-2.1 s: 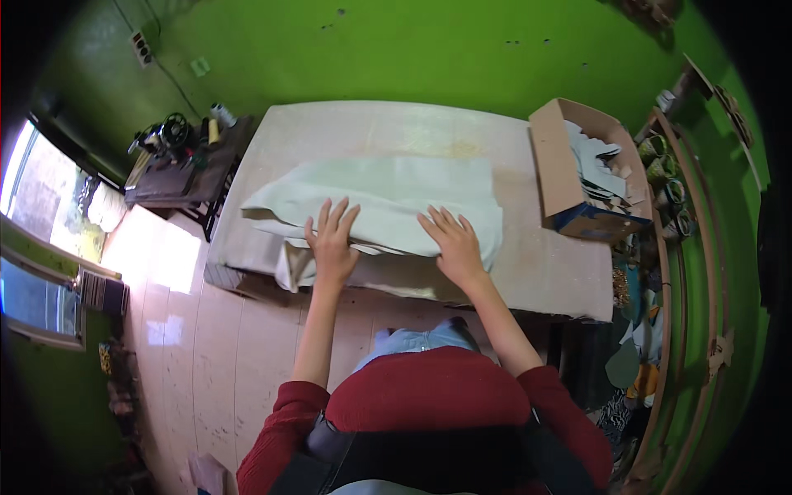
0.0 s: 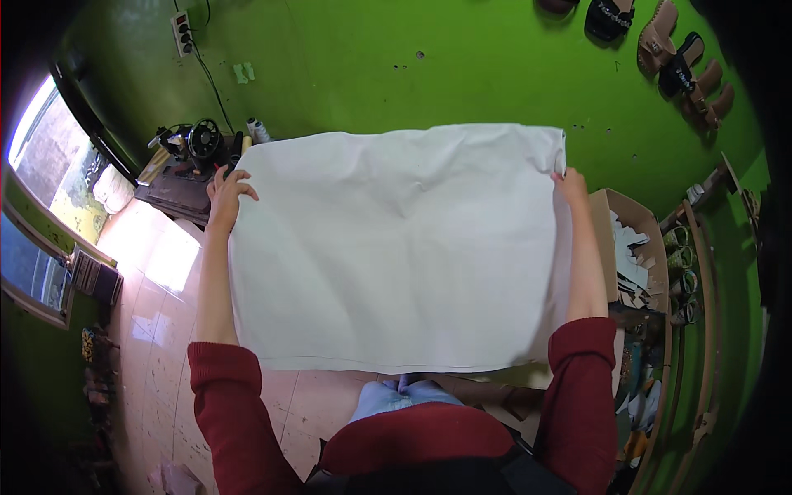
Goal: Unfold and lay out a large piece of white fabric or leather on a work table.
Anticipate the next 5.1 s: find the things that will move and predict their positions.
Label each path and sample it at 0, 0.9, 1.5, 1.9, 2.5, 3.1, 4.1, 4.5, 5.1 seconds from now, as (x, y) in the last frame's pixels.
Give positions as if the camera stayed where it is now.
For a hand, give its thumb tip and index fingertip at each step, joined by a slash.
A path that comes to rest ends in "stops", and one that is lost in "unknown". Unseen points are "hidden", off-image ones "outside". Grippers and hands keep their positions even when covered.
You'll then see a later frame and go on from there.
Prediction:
large white leather sheet: (398, 247) (422, 274) (419, 267) (423, 265) (424, 263) (426, 245) (402, 255) (392, 255) (352, 306)
left hand: (242, 190)/(253, 195) (371, 265)/(354, 240) (342, 181)/(340, 176) (338, 183)/(335, 182) (394, 172)/(395, 159) (509, 206)/(508, 189) (475, 255)/(475, 253) (423, 254)/(420, 245) (399, 351)/(386, 364)
right hand: (555, 177)/(562, 175) (525, 227)/(534, 222) (545, 200)/(550, 208) (553, 206)/(551, 215) (535, 220)/(533, 228) (498, 232)/(502, 217) (500, 262)/(500, 239) (511, 291)/(507, 265) (413, 380)/(403, 351)

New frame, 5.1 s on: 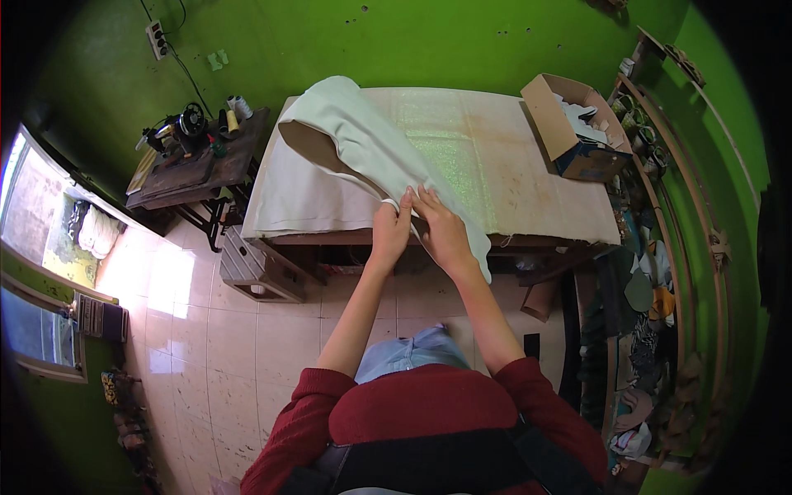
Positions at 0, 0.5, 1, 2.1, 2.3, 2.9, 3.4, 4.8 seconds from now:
large white leather sheet: (359, 167) (400, 263) (486, 356) (507, 393) (481, 392) (413, 299) (409, 223) hidden
left hand: (408, 194)/(400, 220) (474, 285)/(457, 302) (564, 380)/(547, 389) (416, 338)/(408, 328) (331, 314)/(334, 303) (277, 233)/(283, 220) (287, 163)/(291, 150) unknown
right hand: (428, 226)/(411, 192) (494, 313)/(477, 291) (574, 401)/(565, 388) (602, 377)/(600, 361) (615, 344)/(609, 332) (580, 236)/(576, 230) (547, 166)/(548, 165) unknown

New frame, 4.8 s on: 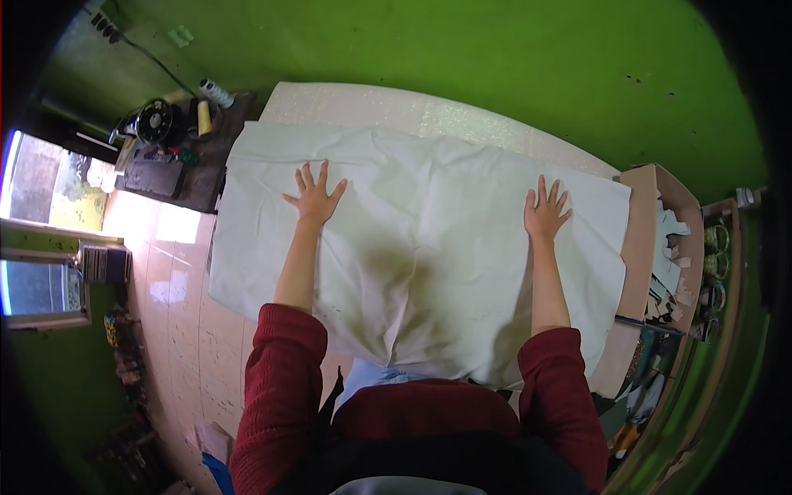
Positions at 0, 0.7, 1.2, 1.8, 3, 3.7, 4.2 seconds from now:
large white leather sheet: hidden (380, 265) (374, 261) (343, 283) (336, 305) (343, 292) (339, 268)

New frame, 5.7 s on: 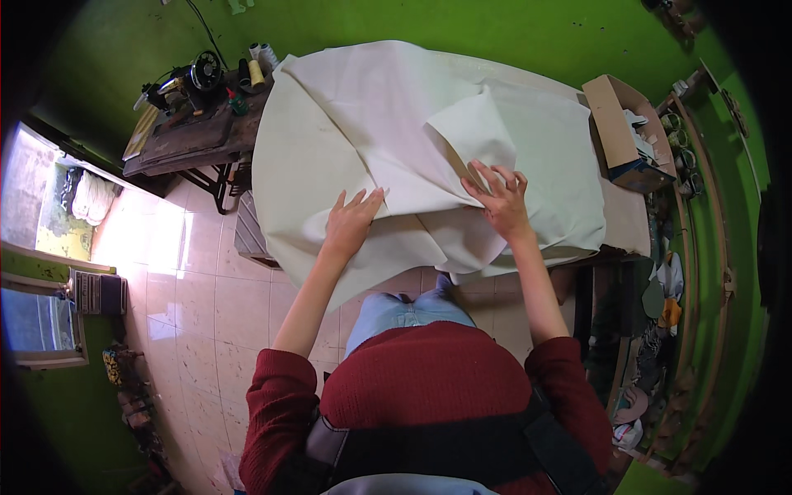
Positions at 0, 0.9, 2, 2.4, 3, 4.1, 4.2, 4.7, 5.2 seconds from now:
large white leather sheet: (415, 167) (441, 190) (445, 194) (465, 212) (488, 288) (530, 357) (530, 364) (491, 370) (479, 362)
left hand: (364, 215)/(380, 191) (305, 246)/(321, 228) (415, 249)/(431, 234) (370, 305)/(388, 293) (303, 381)/(313, 371) (516, 410)/(507, 370) (530, 410)/(517, 371) (504, 371)/(497, 357) (499, 400)/(476, 378)
right hand: (483, 197)/(468, 179) (602, 136)/(593, 121) (566, 219)/(574, 226) (617, 202)/(619, 206) (664, 200)/(667, 201) (568, 306)/(569, 288) (549, 333)/(548, 311) (523, 425)/(560, 360) (533, 371)/(531, 358)

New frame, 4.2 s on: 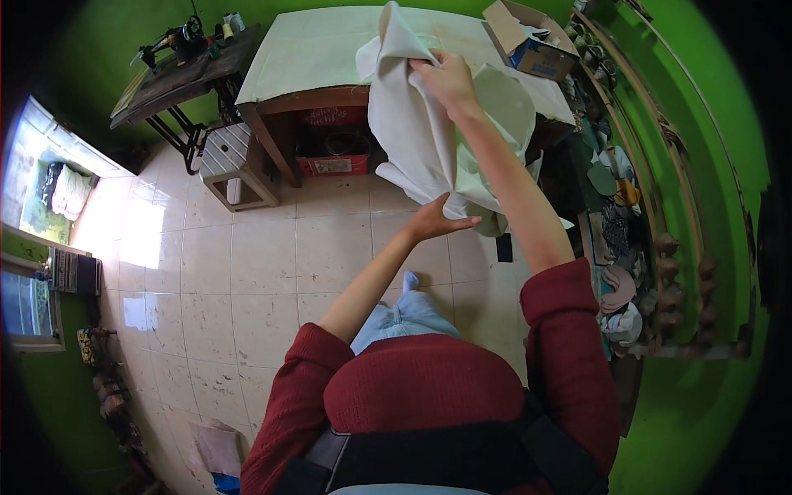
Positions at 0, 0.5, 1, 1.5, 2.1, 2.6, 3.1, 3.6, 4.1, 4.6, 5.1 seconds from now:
large white leather sheet: (436, 136) (408, 169) (385, 139) (385, 131) (393, 145) (403, 148) (408, 159) (379, 154) (331, 173) (315, 184) (312, 159)
left hand: (472, 223)/(448, 195) (417, 157)/(414, 160) (429, 205)/(399, 186) (416, 219)/(407, 222) (316, 219)/(292, 197) (392, 188)/(383, 185) (380, 142)/(371, 123) (341, 96)/(338, 93) (259, 117)/(268, 103) (193, 129)/(197, 122) (234, 103)/(255, 80)
right hand: (412, 59)/(413, 58) (435, 161)/(445, 95) (438, 135)/(436, 134) (443, 90)/(446, 92) (530, 46)/(522, 47) (509, 36)/(504, 31) (475, 22)/(473, 17) (410, 128)/(431, 108) (390, 170)/(392, 170) (435, 214)/(437, 217) (378, 161)/(387, 112)

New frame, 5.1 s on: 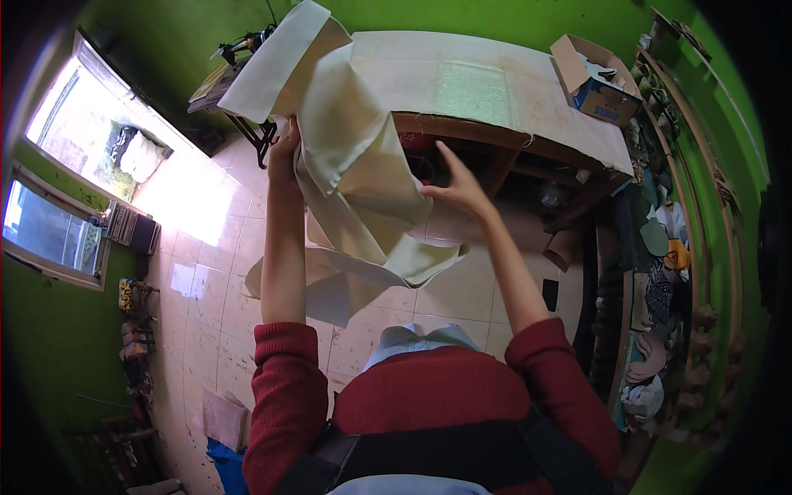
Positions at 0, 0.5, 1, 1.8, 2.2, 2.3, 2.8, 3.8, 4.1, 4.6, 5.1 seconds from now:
large white leather sheet: (353, 179) (349, 205) (381, 200) (337, 227) (328, 212) (329, 198) (361, 203) (382, 196) (385, 198) (420, 207) (422, 216)
left hand: (289, 122)/(309, 103) (234, 149)/(231, 155) (237, 115)/(257, 101) (244, 163)/(269, 149) (235, 149)/(251, 155) (229, 148)/(245, 152) (299, 189)/(288, 154) (387, 161)/(414, 140) (360, 150)/(265, 170) (353, 195)/(352, 185) (353, 196)/(348, 192)
right hand: (422, 190)/(437, 143) (480, 151)/(473, 142) (458, 197)/(476, 157) (361, 190)/(335, 169) (367, 158)/(368, 143) (379, 137)/(382, 125) (435, 83)/(442, 83) (408, 55)/(417, 58) (399, 74)/(407, 72) (452, 72)/(460, 72) (443, 132)/(455, 112)

